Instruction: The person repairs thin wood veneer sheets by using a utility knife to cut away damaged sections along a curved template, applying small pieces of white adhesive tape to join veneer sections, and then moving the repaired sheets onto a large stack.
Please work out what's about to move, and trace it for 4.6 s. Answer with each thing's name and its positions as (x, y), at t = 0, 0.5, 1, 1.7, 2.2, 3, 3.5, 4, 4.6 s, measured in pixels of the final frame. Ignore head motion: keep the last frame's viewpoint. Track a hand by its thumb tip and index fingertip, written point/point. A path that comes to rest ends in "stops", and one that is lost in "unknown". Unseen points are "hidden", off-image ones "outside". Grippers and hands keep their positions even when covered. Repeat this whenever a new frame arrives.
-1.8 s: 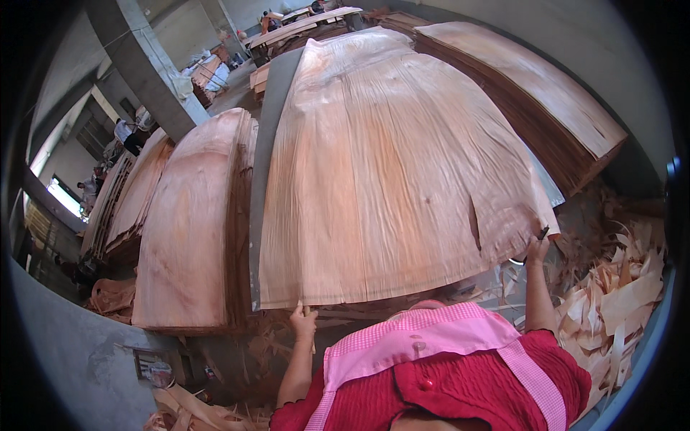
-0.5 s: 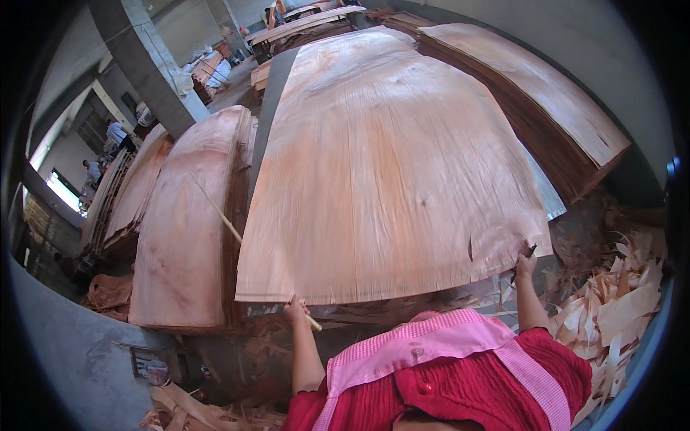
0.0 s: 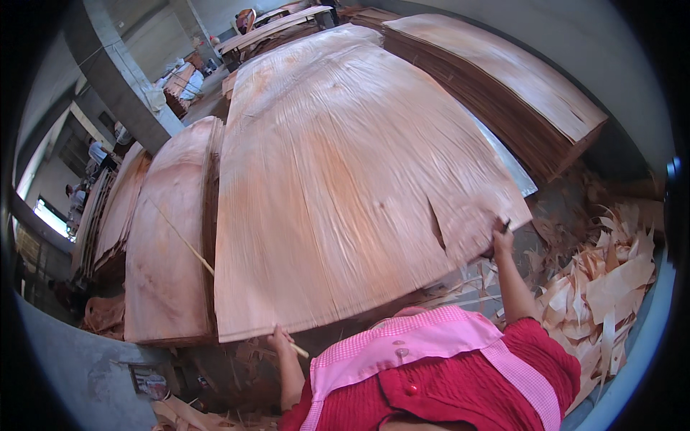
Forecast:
large thin wood veneer sheet: (340, 178) (361, 166) (382, 160) (406, 185) stops
long bamboo stick: (207, 264) (224, 226) (234, 230) (348, 245) (387, 170) (400, 180) stops
black utility knife: (505, 227) (502, 207) (485, 203) (473, 223) (443, 240) (447, 221) (429, 221) stops
short white tape piece: hidden hidden (423, 252) (423, 252) (423, 252) (438, 227) (421, 224) stops
left hand: (277, 322)/(279, 328) (275, 295)/(279, 304) (264, 304)/(266, 316) (333, 298)/(333, 305) (368, 239)/(355, 233) (428, 234)/(411, 220) (421, 241)/(416, 223) stops
right hand: (497, 232)/(499, 221) (485, 210)/(490, 199) (474, 208)/(474, 202) (469, 227)/(465, 221) (439, 246)/(436, 245) (438, 229)/(437, 232) (424, 229)/(426, 235) stops

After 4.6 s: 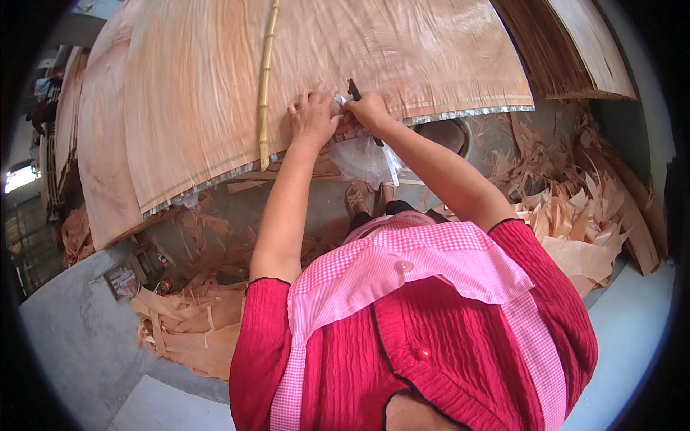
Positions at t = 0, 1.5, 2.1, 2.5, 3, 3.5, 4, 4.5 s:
black utility knife: (356, 94) (360, 92) (358, 94) (358, 94) (372, 114) (529, 101) (531, 107) (456, 157)
long white tape strip: (391, 166) (391, 166) (391, 166) (391, 166) (391, 166) (391, 166) (391, 166) (387, 147)
left hand: (337, 119)/(335, 90) (339, 120)/(335, 92) (337, 111)/(333, 91) (334, 98)/(333, 90) (341, 123)/(345, 104) (256, 128)/(249, 127) (399, 154)/(391, 149) (383, 155)/(375, 156)
right hand: (347, 105)/(347, 113) (348, 100)/(349, 108) (348, 103)/(351, 109) (348, 103)/(351, 107) (354, 107)/(353, 115) (520, 99)/(528, 96) (529, 105)/(530, 101) (453, 156)/(446, 154)

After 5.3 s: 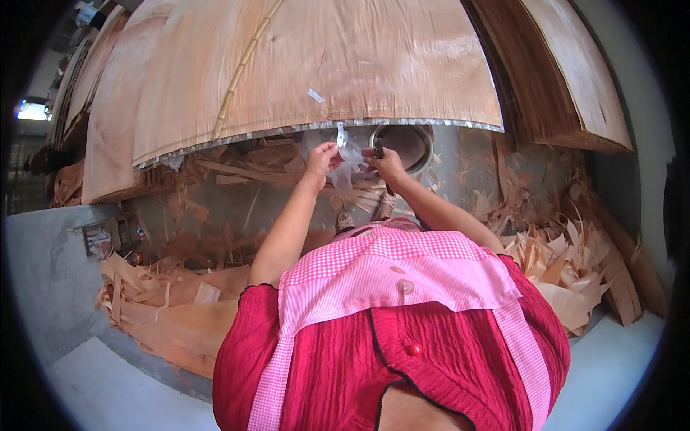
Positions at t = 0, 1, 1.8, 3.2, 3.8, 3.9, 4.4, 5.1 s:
black utility knife: (378, 151) (379, 162) (420, 142) (317, 173) (323, 150) (326, 152) (340, 161) (382, 157)
long white tape strip: (342, 140) (351, 148) (400, 136) (419, 89) stops
twisted white tape strip: hidden hidden (309, 156) (312, 212) (304, 184) (298, 195) (263, 189) (361, 152)
left hand: (336, 146)/(340, 147) (356, 170)/(354, 167) (291, 160)/(300, 170) (313, 209)/(313, 214) (287, 207)/(283, 212) (274, 216)/(272, 221) (243, 180)/(263, 180) (354, 164)/(357, 155)
right hand: (367, 160)/(362, 153) (366, 168)/(364, 167) (404, 146)/(407, 143) (312, 181)/(302, 172) (319, 164)/(320, 162) (324, 161)/(326, 160) (352, 167)/(329, 169) (385, 170)/(377, 162)

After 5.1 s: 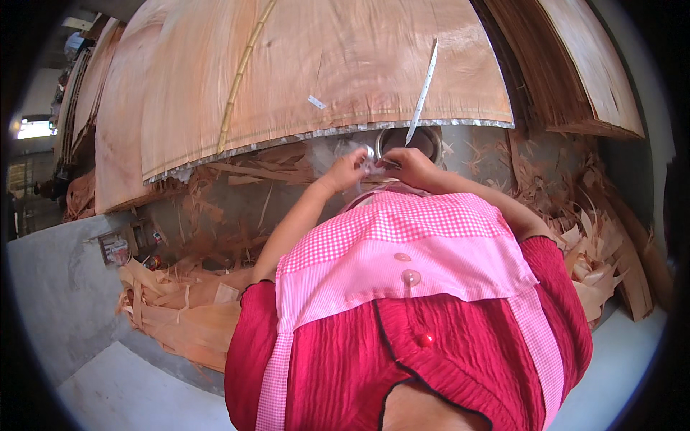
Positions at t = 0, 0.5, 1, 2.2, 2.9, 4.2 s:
black utility knife: (389, 163) (373, 132) (345, 97) (357, 77) (358, 40) (397, 111)
twisted white tape strip: (368, 157) (368, 163) (323, 106) (334, 76) (337, 44) (378, 119)
left hand: (362, 169)/(365, 159) (361, 175)/(359, 175) (314, 116)/(322, 107) (331, 86)/(318, 64) (324, 88)/(325, 75) (378, 123)/(377, 114)
right hand: (393, 176)/(384, 168) (370, 150)/(343, 133) (344, 112)/(344, 113) (345, 85)/(349, 91) (344, 46)/(347, 48) (392, 120)/(385, 91)

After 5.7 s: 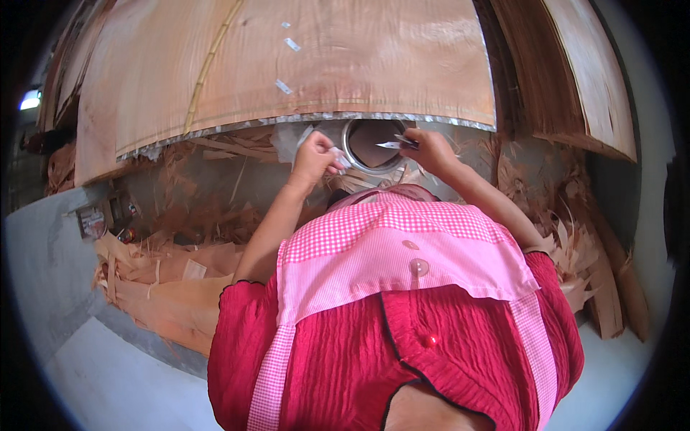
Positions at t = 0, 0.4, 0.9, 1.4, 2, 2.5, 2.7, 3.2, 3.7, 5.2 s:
black utility knife: (408, 141) (414, 132) (375, 144) (412, 151) (560, 123) (543, 39) (541, 10) outside outside outside
long white tape strip: (390, 144) (389, 142) (333, 163) (431, 182) (574, 114) (550, 27) outside outside outside outside
twisted white tape strip: (339, 159) (347, 164) (359, 170) (373, 177) (548, 117) (543, 37) (534, 12) hidden hidden hidden
left hand: (334, 152)/(332, 146) (364, 146)/(362, 150) (283, 185)/(280, 185) (393, 150)/(389, 152) (548, 112)/(546, 109) (541, 36)/(541, 31) (530, 8)/(528, 6) outside outside outside
right hand: (405, 151)/(406, 139) (414, 146)/(406, 138) (364, 149)/(359, 146) (407, 161)/(397, 154) (556, 123)/(556, 116) (540, 40)/(540, 40) (536, 10)/(534, 9) outside outside outside

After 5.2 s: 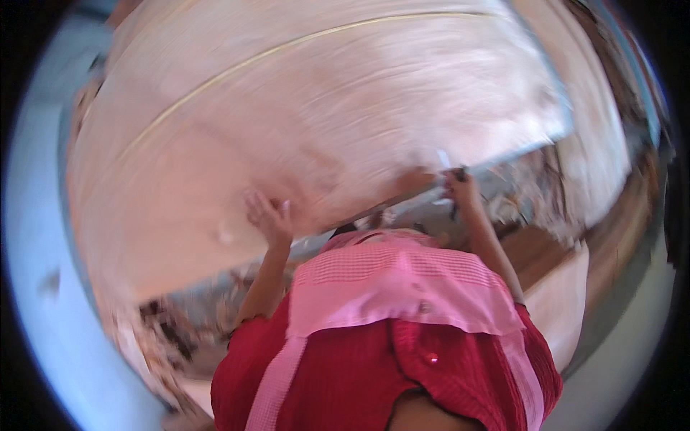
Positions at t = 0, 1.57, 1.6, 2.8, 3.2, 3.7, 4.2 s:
black utility knife: (458, 181) (313, 162) (307, 167) (239, 129) (243, 114) (252, 121) (211, 130)
long white tape strip: (444, 164) (293, 155) (286, 158) (234, 135) (237, 125) (249, 127) (201, 128)
left hand: (288, 201)/(260, 185) (251, 157)/(252, 144) (245, 154)/(245, 142) (215, 128)/(208, 113) (220, 131)/(224, 118) (213, 143)/(214, 127) (185, 132)/(184, 121)
right hand: (445, 175)/(441, 177) (297, 166)/(304, 168) (289, 166)/(296, 169) (226, 126)/(229, 130) (239, 127)/(244, 126) (244, 130)/(251, 130) (198, 127)/(200, 131)

